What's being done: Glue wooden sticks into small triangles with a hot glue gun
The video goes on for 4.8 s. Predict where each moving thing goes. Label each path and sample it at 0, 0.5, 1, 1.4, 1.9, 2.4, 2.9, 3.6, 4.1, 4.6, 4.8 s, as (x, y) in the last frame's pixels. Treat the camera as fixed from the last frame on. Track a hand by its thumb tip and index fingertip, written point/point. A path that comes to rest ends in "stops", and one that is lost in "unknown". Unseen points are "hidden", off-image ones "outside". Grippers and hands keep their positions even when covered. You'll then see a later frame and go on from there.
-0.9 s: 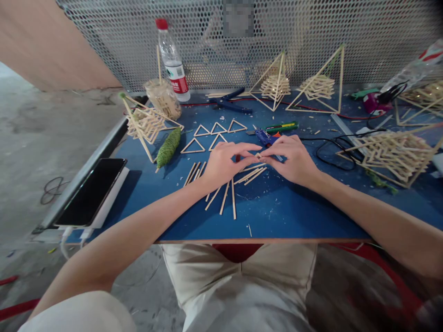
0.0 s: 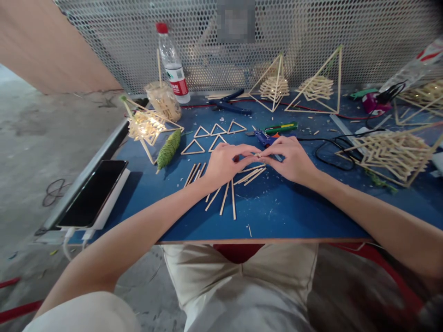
wooden stick triangle: (254, 160) (254, 160) (255, 159) (255, 161) (253, 174) (250, 180) (252, 176) (254, 164) (256, 159) stops
left hand: (258, 157)/(260, 154) (258, 157)/(260, 154) (258, 158)/(258, 151) (258, 154)/(258, 153) (265, 168)/(263, 170) (263, 173)/(260, 177) (265, 167)/(261, 173) (260, 156)/(259, 160) (256, 157)/(258, 156) (255, 156)/(257, 156) (253, 155)/(254, 155)
right hand: (258, 158)/(257, 157) (259, 158)/(257, 158) (259, 156)/(257, 158) (259, 156)/(259, 159) (261, 169)/(263, 158) (261, 175)/(260, 170) (263, 169)/(265, 166) (263, 161)/(260, 149) (259, 156)/(259, 158) (257, 155)/(257, 157) (256, 156)/(256, 157)

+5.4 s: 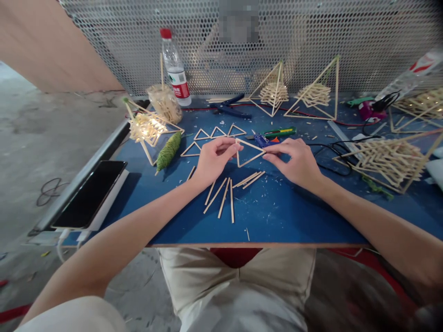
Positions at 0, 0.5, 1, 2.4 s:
wooden stick triangle: (247, 152) (253, 153) (254, 155) (262, 158)
left hand: (240, 145)/(239, 145) (245, 151)/(242, 147) (243, 149)/(243, 149) (256, 164)/(262, 159)
right hand: (263, 155)/(262, 154) (270, 149)/(268, 153) (271, 148)/(269, 153) (276, 146)/(271, 150)

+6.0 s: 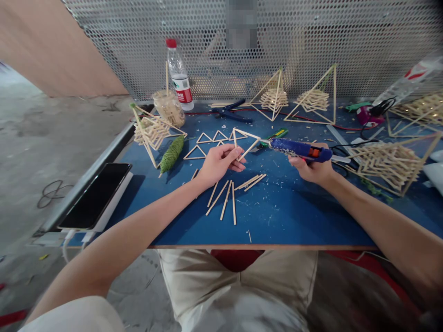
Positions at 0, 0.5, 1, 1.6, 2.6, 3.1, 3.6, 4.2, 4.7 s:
wooden stick triangle: (244, 143) (243, 143) (244, 143) (246, 157) (247, 161) (246, 160) (240, 147) (246, 149) (258, 161)
blue hot glue gun: hidden hidden (325, 139) (310, 148) (305, 151) (305, 151) (296, 142) (281, 148) (281, 148)
left hand: (243, 148)/(242, 154) (243, 148)/(242, 155) (243, 149)/(243, 154) (239, 150)/(240, 149) (240, 151)/(241, 152) (240, 151)/(241, 152) (235, 142)/(239, 146) (239, 147)/(241, 150) (252, 162)/(253, 161)

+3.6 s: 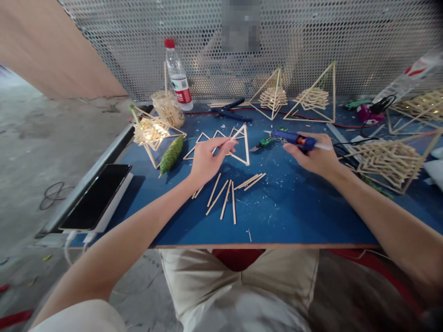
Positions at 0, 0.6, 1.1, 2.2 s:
wooden stick triangle: (239, 147) (245, 149) (258, 160) (237, 139)
blue hot glue gun: (295, 140) (279, 147) stops
left hand: (234, 142)/(238, 145) (239, 147)/(240, 150) (251, 161)/(253, 160) (234, 140)/(233, 148)
right hand: (283, 144)/(294, 149) (294, 147)/(284, 135) (268, 160)/(268, 157) (277, 146)/(279, 152)

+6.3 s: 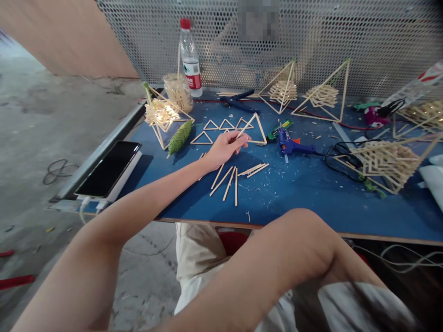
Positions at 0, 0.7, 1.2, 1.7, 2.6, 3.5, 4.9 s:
wooden stick triangle: (252, 133) (251, 132) (252, 130) (253, 131) (256, 137) (249, 147) (242, 151)

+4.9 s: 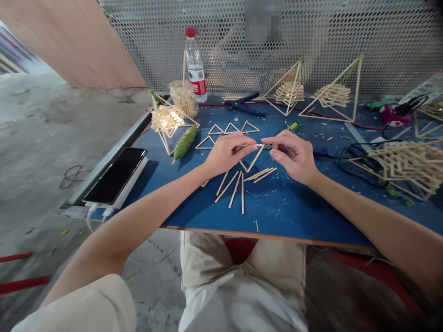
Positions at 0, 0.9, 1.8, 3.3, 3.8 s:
wooden stick triangle: (249, 155) (249, 155) (252, 149) (249, 143) (249, 143)
left hand: (257, 147)/(257, 147) (258, 142)/(257, 149) (258, 141)/(256, 143) (246, 128)/(251, 136) (247, 129)/(251, 135)
right hand: (270, 151)/(261, 142) (274, 148)/(257, 138) (271, 143)/(263, 135) (270, 138)/(266, 131) (275, 132)/(275, 138)

